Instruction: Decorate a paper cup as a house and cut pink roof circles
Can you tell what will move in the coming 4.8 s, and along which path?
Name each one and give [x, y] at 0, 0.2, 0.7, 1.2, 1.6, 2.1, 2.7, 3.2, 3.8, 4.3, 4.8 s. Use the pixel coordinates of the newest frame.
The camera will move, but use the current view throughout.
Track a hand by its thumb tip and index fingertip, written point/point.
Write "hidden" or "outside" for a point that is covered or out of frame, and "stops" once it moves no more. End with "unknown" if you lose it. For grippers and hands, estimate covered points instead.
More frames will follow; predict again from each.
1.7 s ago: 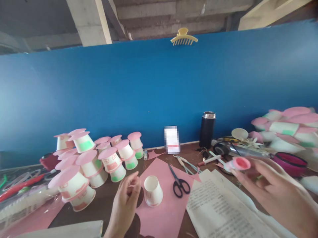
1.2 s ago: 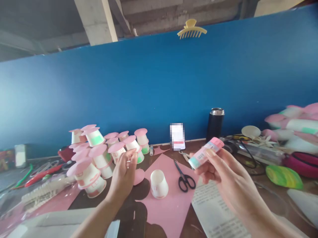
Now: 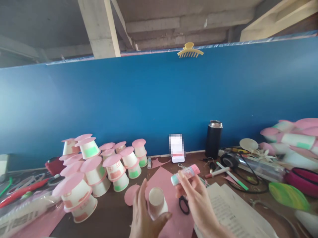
pink and blue glue stick: [185, 175] [180, 177] [174, 182] [173, 185] [174, 183] [178, 182] [175, 185] [176, 183] [177, 184] [179, 185] [177, 188]
white paper cup: [158, 202] [158, 200] [161, 205] [162, 207] [162, 207] [162, 207] [163, 210] [163, 210] [165, 212] stops
left hand: [165, 207]/[144, 182] [163, 208]/[148, 186] [166, 213]/[160, 195] [167, 217]/[161, 195] [167, 217]/[162, 195] [167, 216]/[160, 196] [171, 223]/[162, 202] [163, 219]/[163, 199] [168, 220]/[164, 203] [174, 231]/[164, 200] [174, 228]/[165, 205]
right hand: [179, 173]/[178, 179] [175, 176]/[174, 183] [172, 181]/[172, 190] [167, 184]/[170, 191] [165, 191]/[168, 189] [171, 180]/[175, 190] [168, 186]/[171, 192] [166, 191]/[171, 191] [167, 189]/[173, 191] [171, 182]/[176, 191] [167, 188]/[174, 194]

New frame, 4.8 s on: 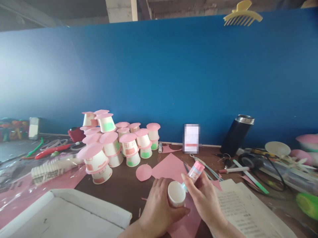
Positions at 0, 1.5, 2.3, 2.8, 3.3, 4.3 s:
left hand: [184, 210]/[177, 188] [183, 206]/[175, 190] [185, 210]/[172, 179] [180, 204]/[175, 190] [184, 208]/[174, 190] [188, 212]/[173, 189]
right hand: [182, 173]/[189, 180] [182, 177]/[187, 183] [187, 173]/[189, 178] [182, 172]/[186, 179] [187, 169]/[190, 175] [183, 175]/[185, 180]

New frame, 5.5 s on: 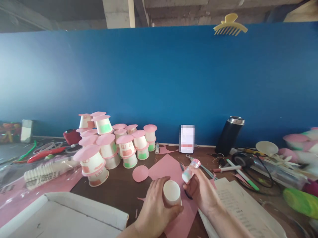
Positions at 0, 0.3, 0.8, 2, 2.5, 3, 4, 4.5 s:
pink and blue glue stick: [191, 170] [188, 171] [189, 173] [183, 176] [188, 173] [189, 172] [189, 174] [187, 177]
left hand: [176, 207]/[169, 179] [186, 217]/[173, 189] [184, 213]/[170, 191] [182, 207]/[170, 191] [184, 209]/[170, 191] [183, 209]/[169, 190] [183, 209]/[169, 188] [181, 207]/[169, 188]
right hand: [188, 165]/[188, 172] [184, 169]/[183, 175] [183, 169]/[184, 177] [176, 180]/[180, 184] [177, 175]/[184, 182] [181, 168]/[185, 178] [181, 171]/[186, 181] [176, 177]/[182, 184]

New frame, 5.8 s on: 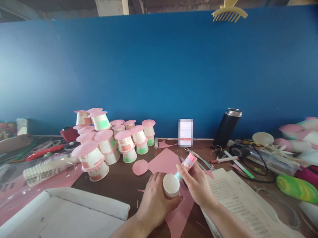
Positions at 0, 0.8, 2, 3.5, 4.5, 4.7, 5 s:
left hand: [178, 195]/[171, 181] [183, 200]/[170, 182] [176, 199]/[173, 180] stops
right hand: [177, 164]/[183, 171] [177, 165]/[182, 172] [185, 161]/[186, 171] [178, 164]/[182, 166] [177, 165]/[182, 173] [183, 161]/[183, 166] [174, 168]/[173, 162]

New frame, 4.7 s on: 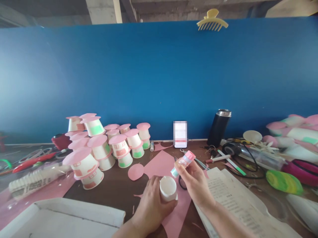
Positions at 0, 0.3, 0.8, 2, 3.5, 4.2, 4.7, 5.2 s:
pink and blue glue stick: [183, 163] [177, 166] [172, 167] [185, 163] [183, 165] [182, 166] [183, 167] [184, 168]
left hand: [172, 199]/[168, 183] [172, 201]/[169, 185] [173, 203]/[171, 183] [177, 204]/[165, 180] stops
right hand: [176, 163]/[177, 168] [169, 171]/[168, 164] [167, 172]/[170, 176] [178, 160]/[179, 167] [173, 162]/[178, 169] [169, 169]/[174, 169] [171, 169]/[175, 173] [175, 163]/[181, 174]

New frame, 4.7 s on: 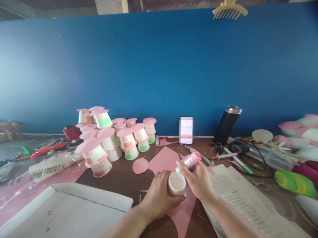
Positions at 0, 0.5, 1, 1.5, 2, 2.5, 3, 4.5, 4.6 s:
pink and blue glue stick: [189, 161] [191, 162] [189, 162] [190, 161] [194, 160] [184, 167] [188, 161] stops
left hand: [181, 197]/[176, 180] [181, 196]/[175, 180] [183, 197]/[174, 178] [183, 197]/[173, 178] [183, 197]/[173, 176] [185, 199]/[175, 178] [187, 201]/[173, 178] stops
right hand: [177, 162]/[182, 167] [182, 157]/[188, 168] [178, 160]/[185, 166] [177, 162]/[186, 168] [185, 155]/[187, 163] [172, 167]/[180, 171] [175, 163]/[186, 169] [176, 160]/[185, 170] [176, 160]/[185, 170]

